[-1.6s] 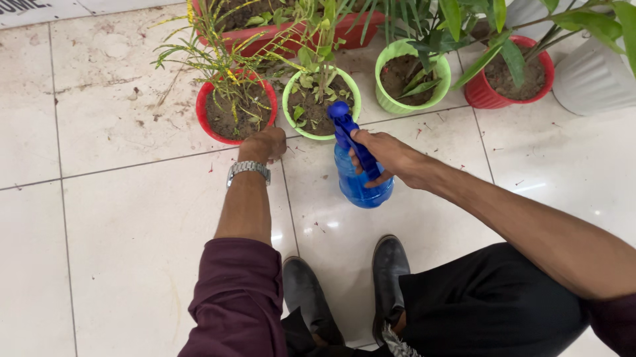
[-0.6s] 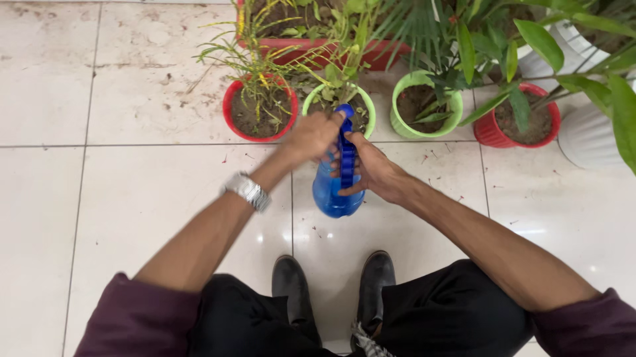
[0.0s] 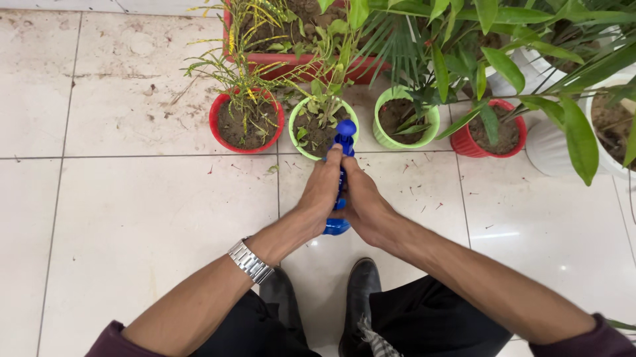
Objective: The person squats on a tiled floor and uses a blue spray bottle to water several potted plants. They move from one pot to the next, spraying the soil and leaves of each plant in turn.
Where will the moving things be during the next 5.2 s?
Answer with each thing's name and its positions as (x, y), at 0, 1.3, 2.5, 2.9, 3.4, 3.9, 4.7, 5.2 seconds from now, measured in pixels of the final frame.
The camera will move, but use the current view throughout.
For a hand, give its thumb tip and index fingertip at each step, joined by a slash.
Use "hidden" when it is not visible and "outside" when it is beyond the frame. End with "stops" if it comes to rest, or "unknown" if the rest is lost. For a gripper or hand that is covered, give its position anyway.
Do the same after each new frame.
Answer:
left hand: (334, 148)/(345, 169) (336, 146)/(346, 166) (337, 148)/(336, 162) (335, 145)/(338, 160) (340, 145)/(336, 156) (340, 148)/(342, 159) (340, 149)/(348, 166) (341, 145)/(347, 160)

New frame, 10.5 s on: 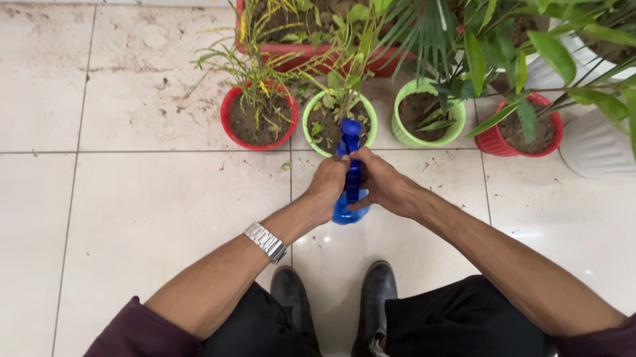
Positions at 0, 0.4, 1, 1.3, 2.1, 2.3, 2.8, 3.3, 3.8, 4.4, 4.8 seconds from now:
left hand: (347, 156)/(359, 165) (344, 149)/(355, 164) (352, 156)/(359, 172) (354, 158)/(361, 176) (352, 159)/(356, 174) (355, 164)/(360, 174) (355, 160)/(361, 175) (358, 162)/(363, 175) (356, 158)/(361, 173) (355, 151)/(360, 176) (352, 136)/(357, 162)
right hand: (355, 152)/(339, 165) (352, 157)/(338, 174) (346, 171)/(336, 183) (350, 172)/(339, 186) (351, 170)/(341, 186) (349, 175)/(341, 187) (355, 168)/(345, 180) (352, 173)/(343, 189) (354, 170)/(345, 182) (355, 166)/(345, 180) (373, 144)/(359, 167)

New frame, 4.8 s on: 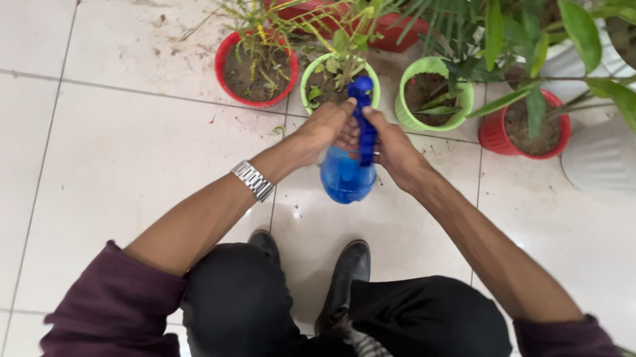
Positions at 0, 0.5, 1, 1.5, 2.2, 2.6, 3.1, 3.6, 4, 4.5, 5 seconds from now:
blue spray bottle: (351, 151) (350, 149) (308, 134) (291, 117) (284, 109) (291, 97) (278, 48) (275, 50) (280, 50) (271, 51) (277, 46)
left hand: (351, 99)/(353, 128) (293, 71)/(300, 80) (289, 81)/(282, 87) (283, 52)/(269, 61) (280, 24)/(273, 33) (278, 33)/(267, 47) (280, 49)/(279, 55) (283, 59)/(282, 65) (285, 50)/(286, 51) (288, 56)/(289, 55) (276, 57)/(276, 58)
right hand: (371, 109)/(353, 133) (361, 101)/(353, 134) (318, 91)/(321, 123) (312, 78)/(304, 113) (298, 68)/(288, 104) (301, 64)/(292, 101) (293, 35)/(280, 64) (294, 32)/(277, 67) (294, 41)/(281, 64) (286, 37)/(273, 58) (287, 31)/(275, 58)

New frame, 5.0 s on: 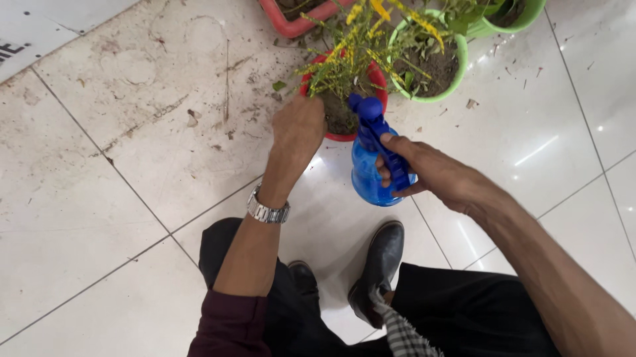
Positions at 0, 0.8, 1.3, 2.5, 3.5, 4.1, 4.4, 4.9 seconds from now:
blue spray bottle: (379, 156) (383, 169) (390, 170) (398, 171) (396, 165) (391, 165) stops
left hand: (316, 115)/(314, 115) (346, 128)/(351, 124) (380, 153)/(386, 127) (335, 120)/(317, 91) (355, 137)/(359, 131) (390, 158)/(385, 146) (387, 159)/(380, 143) (389, 160)/(380, 142)
right hand: (385, 135)/(380, 168) (398, 138)/(390, 169) (405, 141)/(395, 169) (410, 137)/(403, 167) (408, 132)/(401, 164) (402, 133)/(398, 166) stops

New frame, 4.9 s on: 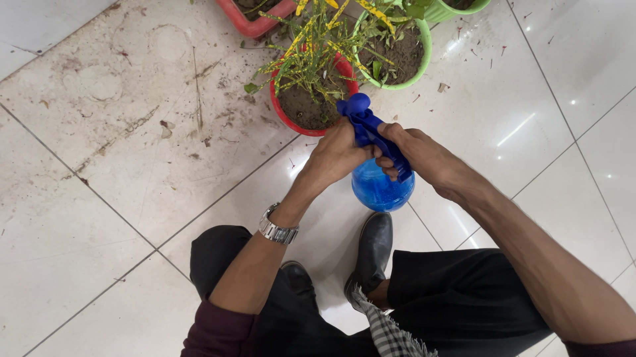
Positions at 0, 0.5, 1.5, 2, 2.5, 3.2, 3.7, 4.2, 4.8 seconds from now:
left hand: (376, 151)/(366, 133) (376, 147)/(360, 127) (371, 152)/(352, 141) (353, 148)/(337, 125) (306, 123)/(288, 92) (310, 131)/(307, 130) (309, 127)/(310, 125) stops

